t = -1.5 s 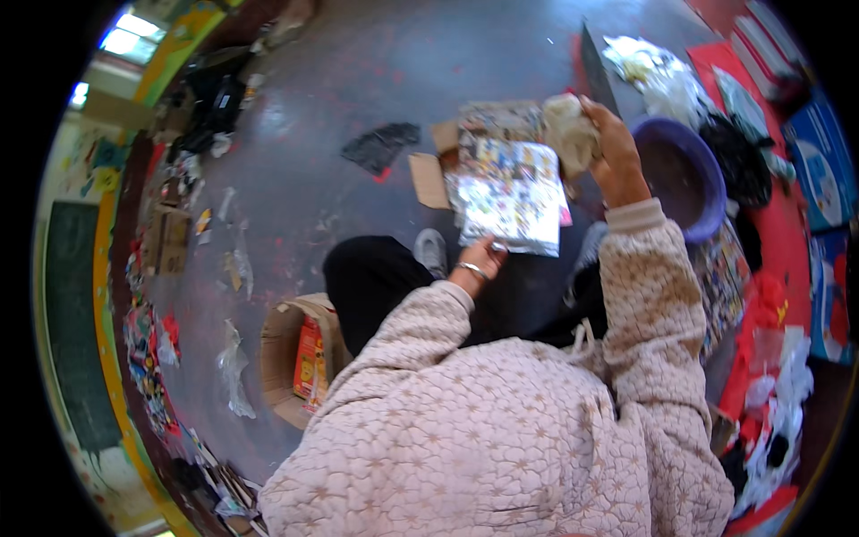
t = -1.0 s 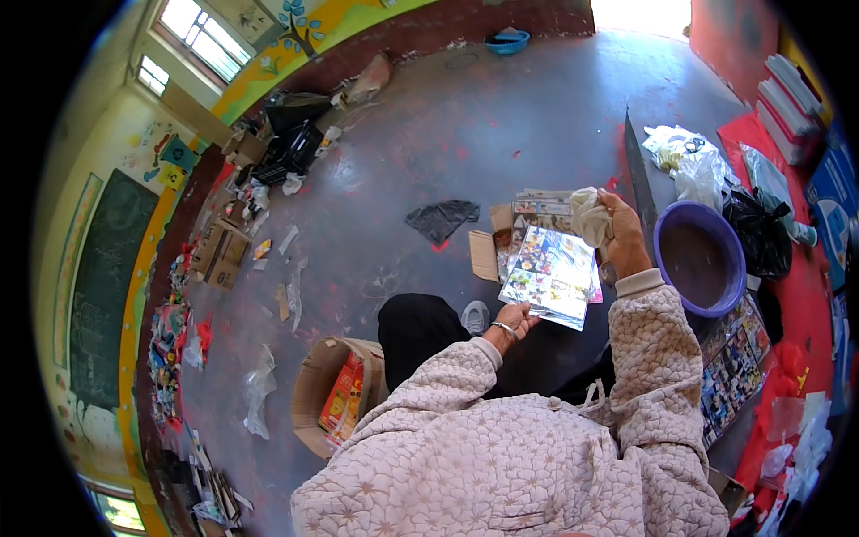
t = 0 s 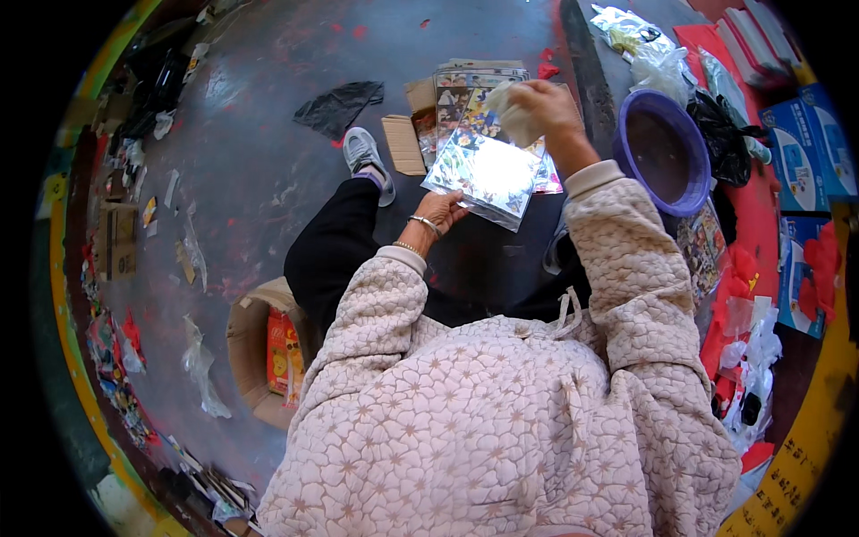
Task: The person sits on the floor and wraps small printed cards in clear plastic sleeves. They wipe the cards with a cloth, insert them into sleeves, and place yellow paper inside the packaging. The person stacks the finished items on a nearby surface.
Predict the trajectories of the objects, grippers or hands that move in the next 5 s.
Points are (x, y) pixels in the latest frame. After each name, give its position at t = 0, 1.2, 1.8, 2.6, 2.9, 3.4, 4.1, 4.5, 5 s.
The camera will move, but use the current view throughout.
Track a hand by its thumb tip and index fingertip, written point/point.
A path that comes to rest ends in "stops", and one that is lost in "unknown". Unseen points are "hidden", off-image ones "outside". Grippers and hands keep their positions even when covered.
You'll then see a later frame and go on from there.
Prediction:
cartoon sticker sheet with yellow back in clear sleeve: (483, 176) (470, 156) (470, 168) (471, 172) (474, 152) (487, 140) (469, 145) (482, 155) (409, 137)
crumpled off-white cloth: (511, 113) (466, 133) (537, 118) (517, 109) (468, 114) (439, 185) (519, 136) (509, 149) (526, 162)
left hand: (458, 191)/(462, 189) (442, 205)/(443, 202) (437, 219)/(438, 218) (439, 220)/(441, 220) (446, 199)/(453, 196) (427, 185)/(449, 177) (423, 186)/(439, 182) (434, 196)/(443, 196) (369, 158)/(387, 150)
right hand: (511, 89)/(510, 89) (472, 139)/(469, 130) (541, 126)/(543, 118) (523, 119)/(524, 110) (474, 118)/(479, 112) (453, 188)/(443, 184) (531, 135)/(529, 128) (510, 157)/(510, 149) (513, 155)/(525, 133)

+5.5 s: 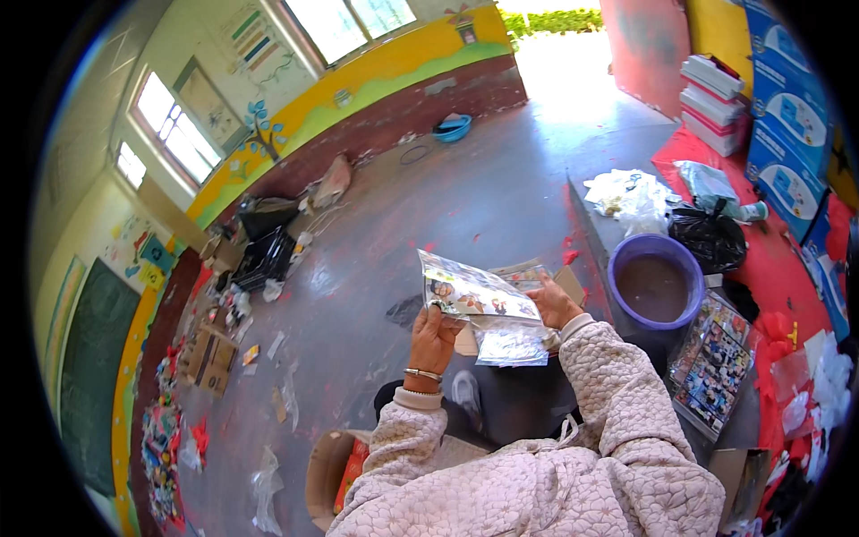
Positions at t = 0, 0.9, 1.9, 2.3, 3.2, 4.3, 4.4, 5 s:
cartoon sticker sheet with yellow back in clear sleeve: (479, 291) (522, 242) (527, 248) (525, 248) (522, 248) (521, 256) (518, 257) (507, 265)
left hand: (433, 307)/(443, 298) (449, 283)/(445, 262) (429, 258)/(431, 256) (420, 256)/(420, 255) (445, 265)/(446, 262) (406, 261)/(406, 259) (406, 262)/(407, 260) (415, 262)/(415, 258)
right hand: (536, 275)/(515, 295) (551, 251)/(547, 241) (558, 251)/(553, 241) (556, 252)/(551, 242) (549, 257)/(544, 246) (553, 255)/(547, 246) (552, 255)/(546, 246) (543, 257)/(535, 247)

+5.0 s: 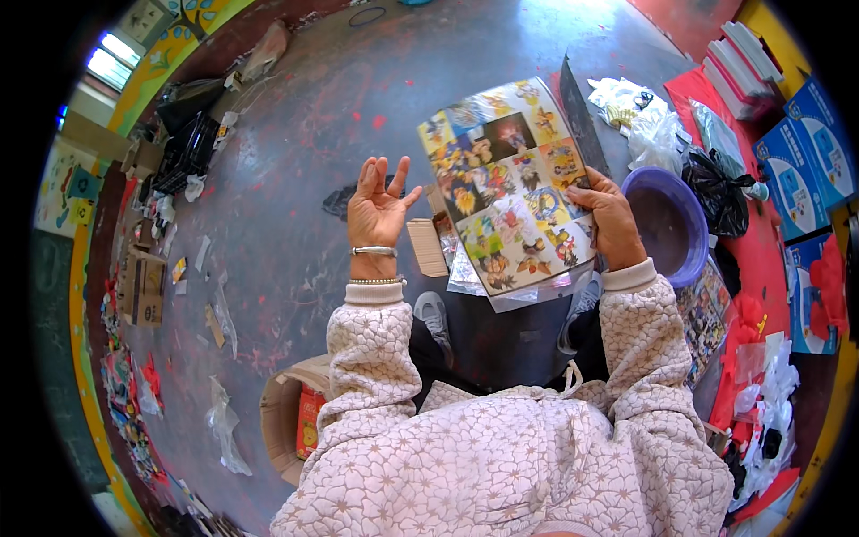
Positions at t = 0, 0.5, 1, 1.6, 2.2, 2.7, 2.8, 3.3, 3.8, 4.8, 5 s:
cartoon sticker sheet with yellow back in clear sleeve: (511, 185) (521, 191) (532, 179) (535, 181) (511, 197) (518, 200) (514, 201) (510, 193) (502, 201) (520, 240) (516, 239)
left hand: (367, 168)/(368, 162) (377, 174)/(372, 166) (396, 177)/(395, 170) (368, 177)/(368, 170) (383, 170)/(379, 160) (393, 168)/(394, 157) (392, 168)/(393, 156) (388, 178)/(392, 170) (458, 191)/(468, 176) (485, 230)/(496, 217) (480, 229)/(491, 215)
right hand: (569, 188)/(557, 168) (568, 196)/(558, 175) (576, 189)/(568, 170) (585, 190)/(576, 172) (561, 193)/(548, 178) (564, 197)/(552, 179) (563, 196)/(552, 179) (567, 201)/(558, 178) (560, 199)/(550, 182) (588, 161)/(575, 165) (611, 153)/(588, 162)

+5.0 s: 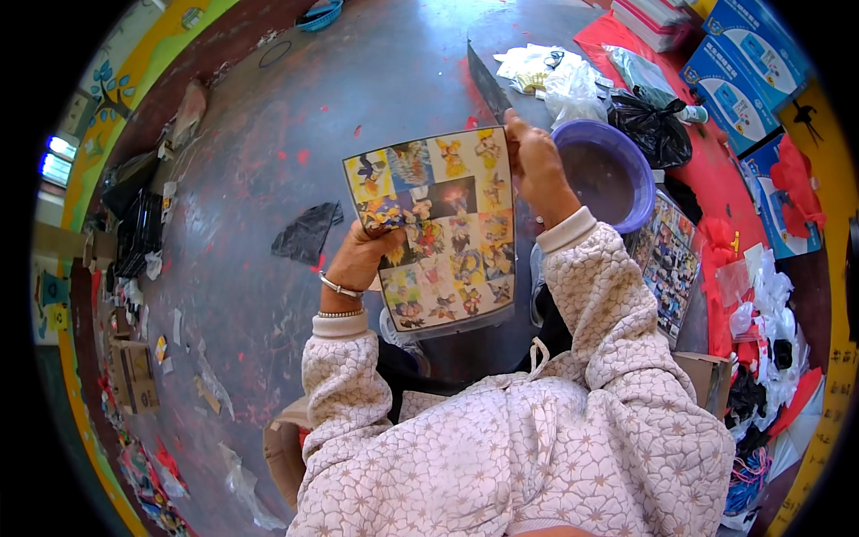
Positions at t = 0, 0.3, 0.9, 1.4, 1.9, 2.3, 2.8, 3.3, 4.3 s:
cartoon sticker sheet with yellow back in clear sleeve: (436, 231) (353, 177) (374, 172) (374, 174) (376, 176) (374, 177) (397, 136) (353, 212) (350, 208)
left hand: (399, 232)/(406, 216) (319, 205)/(320, 190) (344, 202)/(340, 187) (341, 201)/(342, 186) (334, 200)/(342, 187) (321, 202)/(343, 183) (321, 202)/(345, 199) (312, 206)/(331, 191) (302, 231)/(313, 204)
right hand: (510, 118)/(489, 135) (520, 115)/(487, 133) (452, 162)/(443, 162) (450, 165)/(447, 167) (449, 167)/(446, 169) (449, 164)/(447, 169) (454, 160)/(444, 145) (406, 250)/(378, 232) (486, 225)/(478, 213)

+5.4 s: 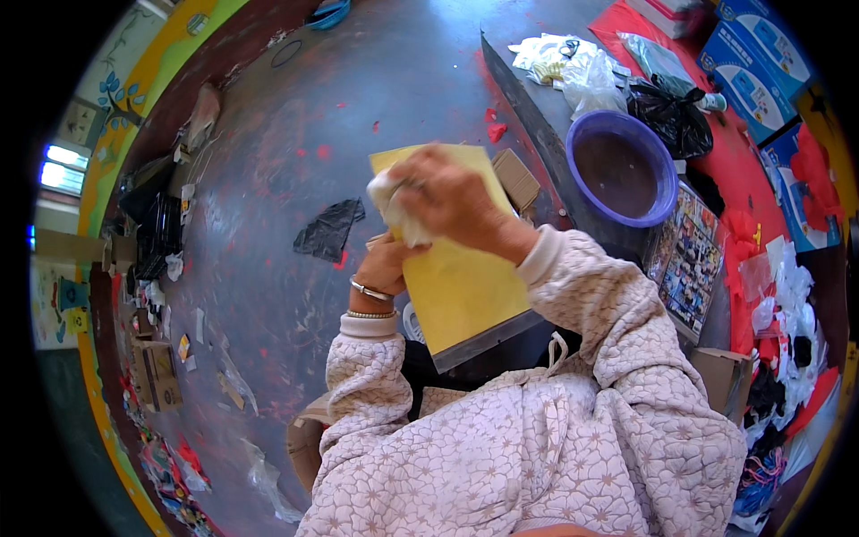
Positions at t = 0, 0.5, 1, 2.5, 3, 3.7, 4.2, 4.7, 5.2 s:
cartoon sticker sheet with yellow back in clear sleeve: (454, 255) (426, 226) (369, 208) (385, 206) (406, 227) (731, 291) (704, 271) (703, 274) (695, 274)
crumpled off-white cloth: (397, 204) (436, 151) (473, 213) (492, 156) (489, 192) (484, 240) stops
left hand: (424, 245)/(430, 221) (364, 208)/(392, 195) (306, 217)/(331, 194) (315, 212)/(335, 189) (314, 223)/(334, 193) (387, 195)/(410, 176) (402, 196)/(425, 179) (414, 196)/(435, 180) (413, 199)/(431, 185)
right hand: (418, 175)/(412, 161) (446, 144)/(450, 134) (476, 188)/(480, 177) (481, 196)/(477, 160) (482, 202)/(471, 188) (722, 286)/(714, 277) (694, 269)/(682, 263) (700, 280)/(695, 276) (683, 275)/(679, 266)

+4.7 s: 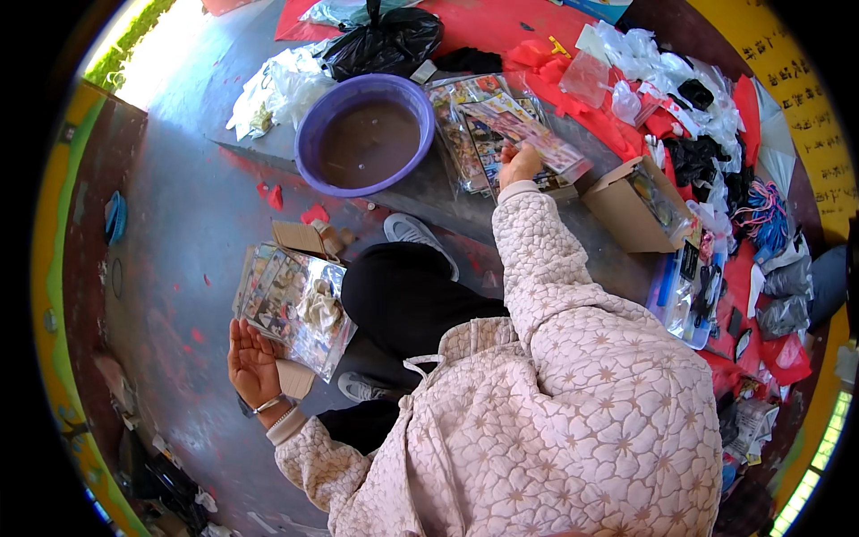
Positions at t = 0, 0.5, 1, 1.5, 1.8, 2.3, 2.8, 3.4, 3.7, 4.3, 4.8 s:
cartoon sticker sheet with yellow back in clear sleeve: (523, 134) (518, 140) (517, 140) (526, 138) (518, 126) (545, 133) (519, 141) (515, 147) (507, 166) stops
left hand: (233, 346)/(234, 320) (236, 347)/(237, 324) (232, 344)/(233, 319) (229, 349)/(228, 325) (231, 348)/(231, 325) (235, 345)/(236, 322) (235, 345)/(237, 325) (226, 388)/(223, 371) (225, 390)/(221, 375) (328, 356)/(330, 359) (340, 352)/(344, 354)
right hand: (527, 141)/(520, 143) (509, 152)/(499, 148) (523, 154)/(514, 158) (559, 169)/(540, 163) (530, 166)/(523, 162) (540, 167)/(537, 163) (525, 179)/(517, 183) (524, 165)/(527, 182) (327, 168)/(324, 168) (330, 310)/(316, 303) (312, 310)/(308, 302)

